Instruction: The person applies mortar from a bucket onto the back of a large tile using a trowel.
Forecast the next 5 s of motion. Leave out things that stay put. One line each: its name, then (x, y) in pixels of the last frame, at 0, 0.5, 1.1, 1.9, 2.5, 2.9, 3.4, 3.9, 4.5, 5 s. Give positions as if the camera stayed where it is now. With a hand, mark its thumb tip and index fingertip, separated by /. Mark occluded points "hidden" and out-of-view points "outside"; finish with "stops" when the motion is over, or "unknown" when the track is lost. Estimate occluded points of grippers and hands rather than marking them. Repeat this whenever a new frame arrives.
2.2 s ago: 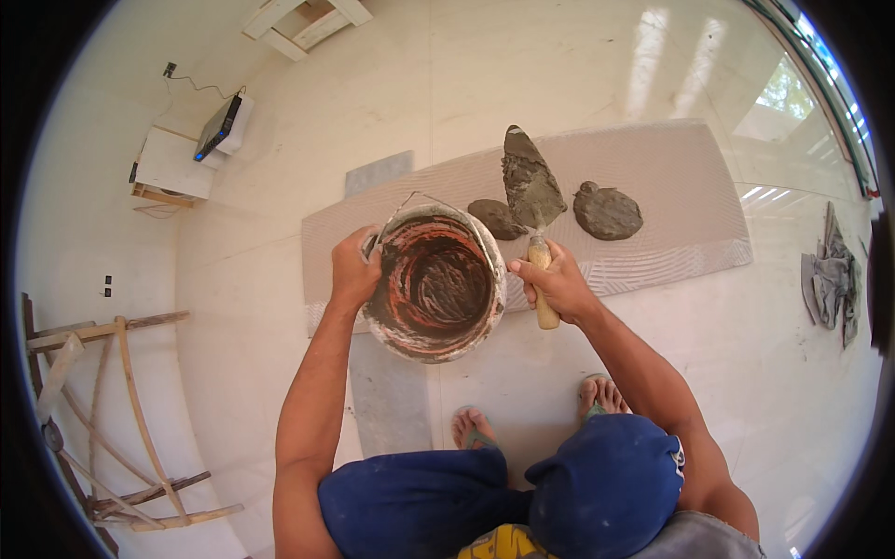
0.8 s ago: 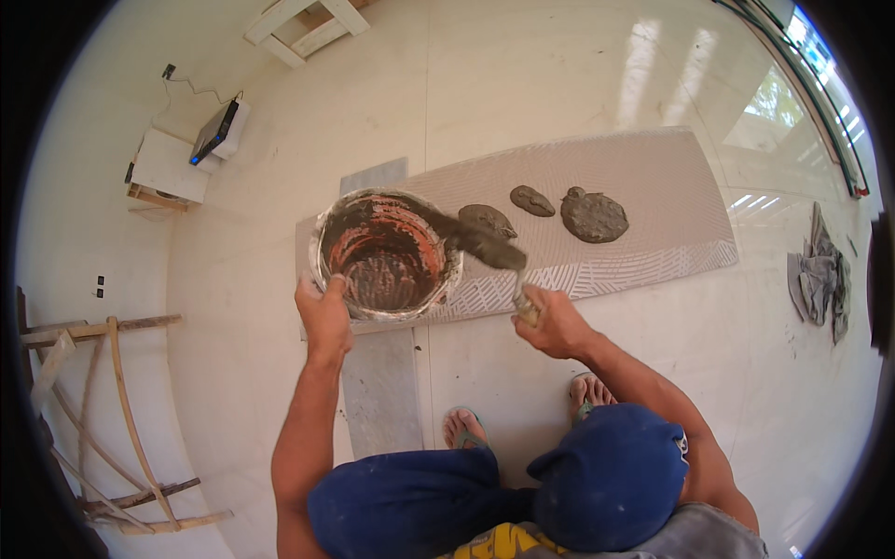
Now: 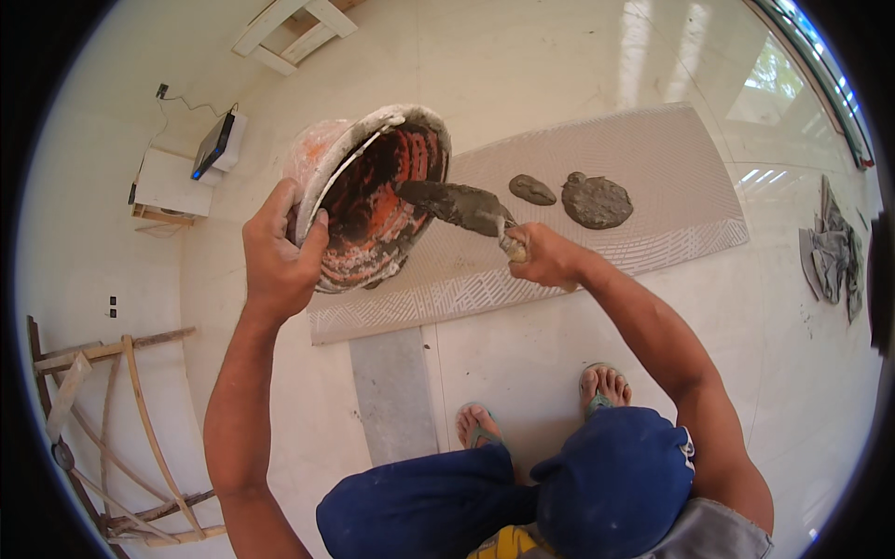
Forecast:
mortar-stained orange bucket: (368, 198) (349, 171) (355, 198) (346, 404) (354, 398) (374, 396) stops
wooden-handled trowel: (470, 210) (500, 181) (495, 218) (609, 217) (640, 167) (702, 207) (629, 180) (679, 167) (686, 166) (623, 212)
left hand: (319, 216)/(310, 214) (294, 186)/(292, 183) (293, 214)/(291, 205) (334, 449)/(338, 441) (320, 442)/(325, 439) (271, 416)/(261, 411) (331, 228)/(319, 196) (358, 226)/(338, 205) (353, 250)/(335, 232) (364, 244)/(349, 225)
right hand: (519, 266)/(523, 257) (545, 246)/(550, 235) (550, 274)/(557, 266) (619, 277)/(632, 264) (670, 185)/(679, 186) (720, 225)/(732, 233) (647, 202)/(659, 206) (694, 184)/(707, 192) (693, 187)/(700, 215) (648, 231)/(663, 238)

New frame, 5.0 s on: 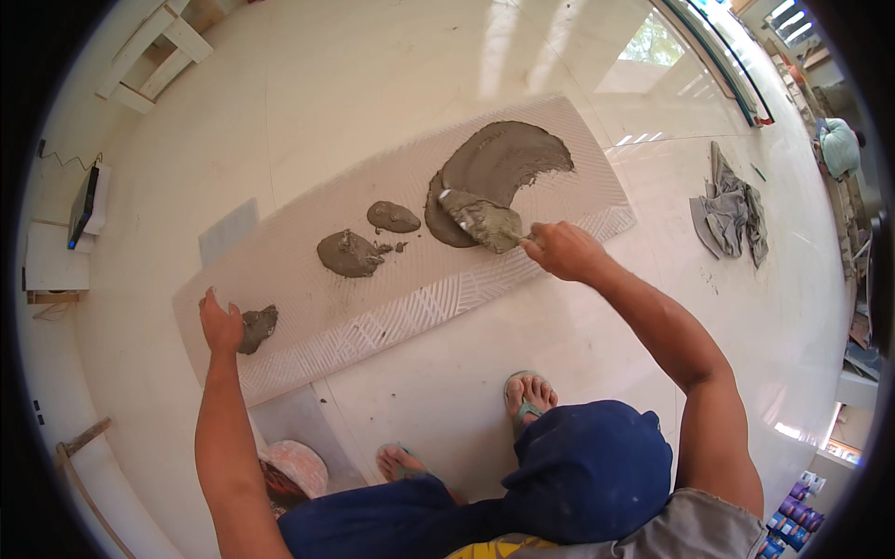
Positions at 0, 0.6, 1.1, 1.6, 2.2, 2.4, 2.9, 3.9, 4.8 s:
wooden-handled trowel: (491, 225) (509, 154) (492, 170) (551, 136) (518, 163) (531, 158) (560, 149) (579, 217) (591, 152)
left hand: (229, 308)/(210, 289) (231, 313)/(211, 297) (237, 303)/(219, 285) (230, 319)/(212, 305) (233, 313)/(216, 297) (235, 309)/(217, 293) (229, 321)/(210, 306) (229, 323)/(210, 310) (225, 339)/(206, 329)
right hand: (522, 241)/(539, 243) (529, 167)/(545, 170) (511, 183)/(527, 189) (569, 150)/(584, 155) (539, 178)/(557, 192) (549, 169)/(565, 175) (574, 165)/(591, 177) (591, 247)/(604, 256) (603, 170)/(614, 176)

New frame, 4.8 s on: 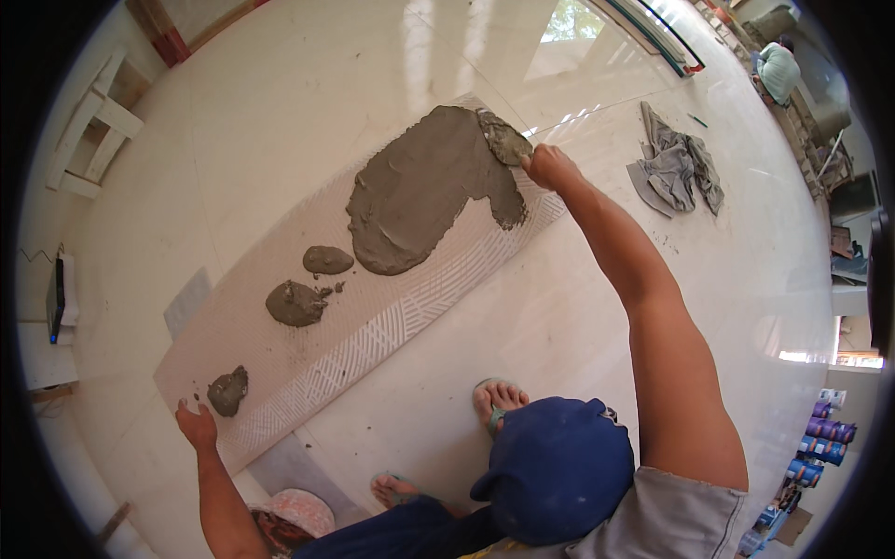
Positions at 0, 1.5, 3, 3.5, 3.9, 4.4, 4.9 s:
wooden-handled trowel: (509, 144) (503, 125) (513, 202) (494, 210) (537, 184) (551, 207) (560, 220)
left hand: (200, 407)/(180, 400) (202, 409)/(183, 403) (209, 394)/(190, 385) (207, 382)/(189, 375) (202, 391)/(185, 386) (196, 389)/(178, 382) (205, 394)/(189, 388)
right hand: (525, 160)/(539, 163) (522, 139)/(544, 156) (522, 226)/(539, 231) (515, 232)/(531, 236) (552, 202)/(566, 203) (573, 229)/(587, 234) (574, 247)/(589, 257)

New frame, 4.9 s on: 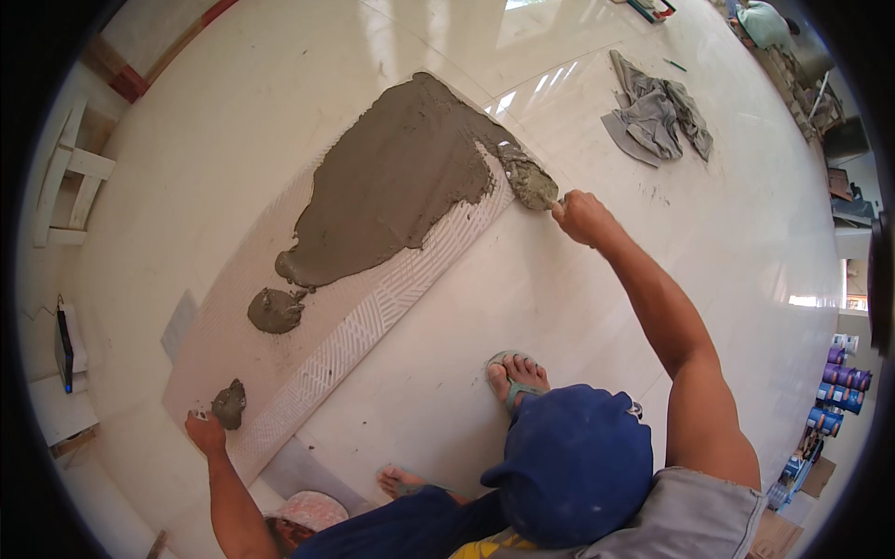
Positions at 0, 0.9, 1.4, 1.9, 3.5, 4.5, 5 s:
wooden-handled trowel: (531, 183) (519, 187) (480, 184) (480, 129) (489, 180) (532, 221) (523, 227)
right hand: (550, 209)/(569, 218) (543, 205)/(558, 210) (513, 189)/(537, 201) (495, 154)/(518, 162) (524, 203)/(539, 211) (563, 242)/(579, 245) (555, 241)/(569, 248)

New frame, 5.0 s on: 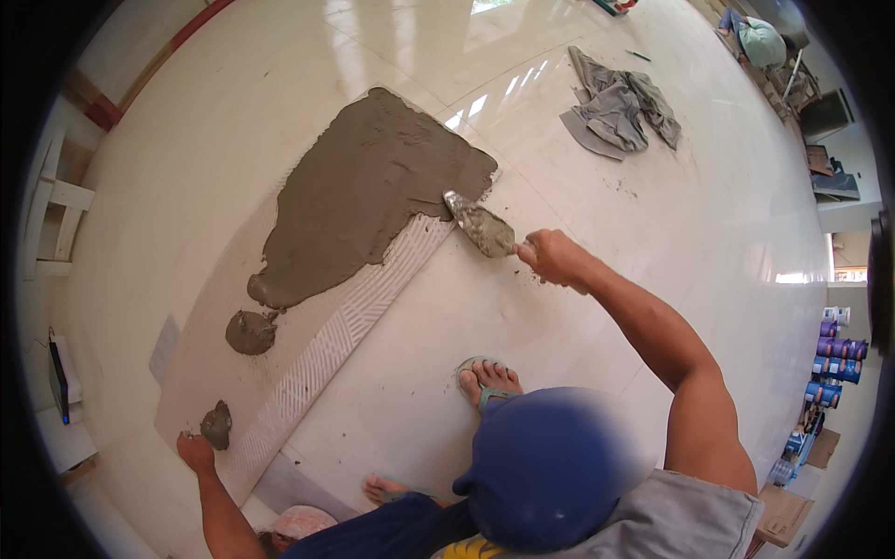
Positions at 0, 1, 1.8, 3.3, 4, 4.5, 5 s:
wooden-handled trowel: (487, 231) (527, 153) (506, 199) (382, 220) (407, 263) (392, 277) (412, 240)
left hand: (195, 437)/(187, 431) (191, 394)/(176, 385) (193, 398)/(180, 390) (200, 438)/(189, 434) (203, 409)/(191, 403) (206, 400)/(193, 394) (182, 412)/(171, 410)
right hand: (519, 243)/(536, 249) (562, 171)/(571, 169) (539, 216)/(553, 218) (404, 237)/(433, 246) (430, 292)/(454, 293) (422, 295)/(449, 303) (447, 257)/(467, 252)

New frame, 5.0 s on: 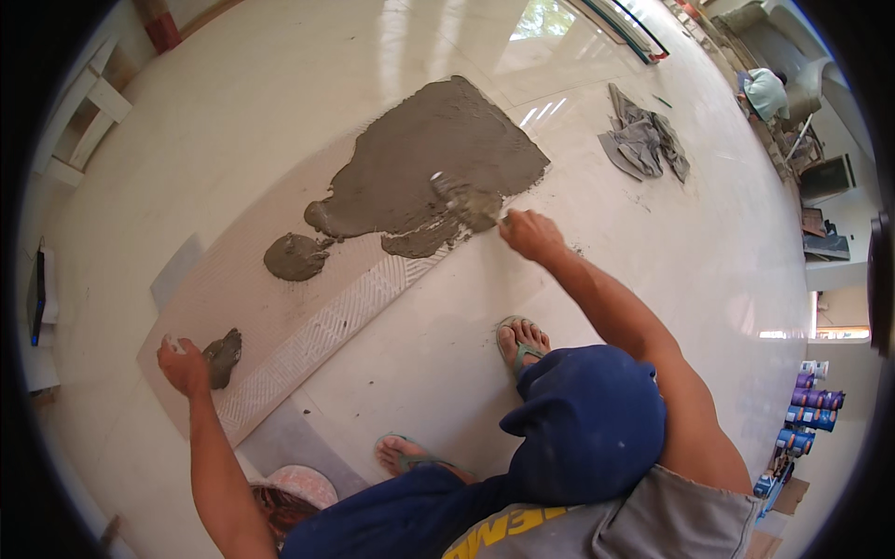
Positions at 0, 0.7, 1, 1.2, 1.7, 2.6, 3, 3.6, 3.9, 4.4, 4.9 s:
wooden-handled trowel: (474, 205) (391, 280) (463, 207) (457, 231) (464, 220) (472, 222) (516, 145) (349, 230) (350, 205) (408, 187) (373, 168)
left hand: (182, 336)/(168, 333) (194, 309)/(181, 301) (187, 336)/(174, 329) (190, 344)/(177, 337) (190, 343)/(176, 337) (198, 338)/(185, 330) (194, 358)/(181, 352) (151, 277)/(147, 274) (114, 328)/(108, 307) outside outside/(242, 529)
right hand: (504, 224)/(518, 226) (430, 286)/(448, 286) (498, 215)/(510, 209) (497, 240)/(509, 234) (496, 236)/(510, 239) (502, 241)/(517, 242) (523, 162)/(538, 181) (389, 225)/(402, 213) (380, 207)/(394, 200) (432, 192)/(455, 192) (398, 175)/(414, 170)

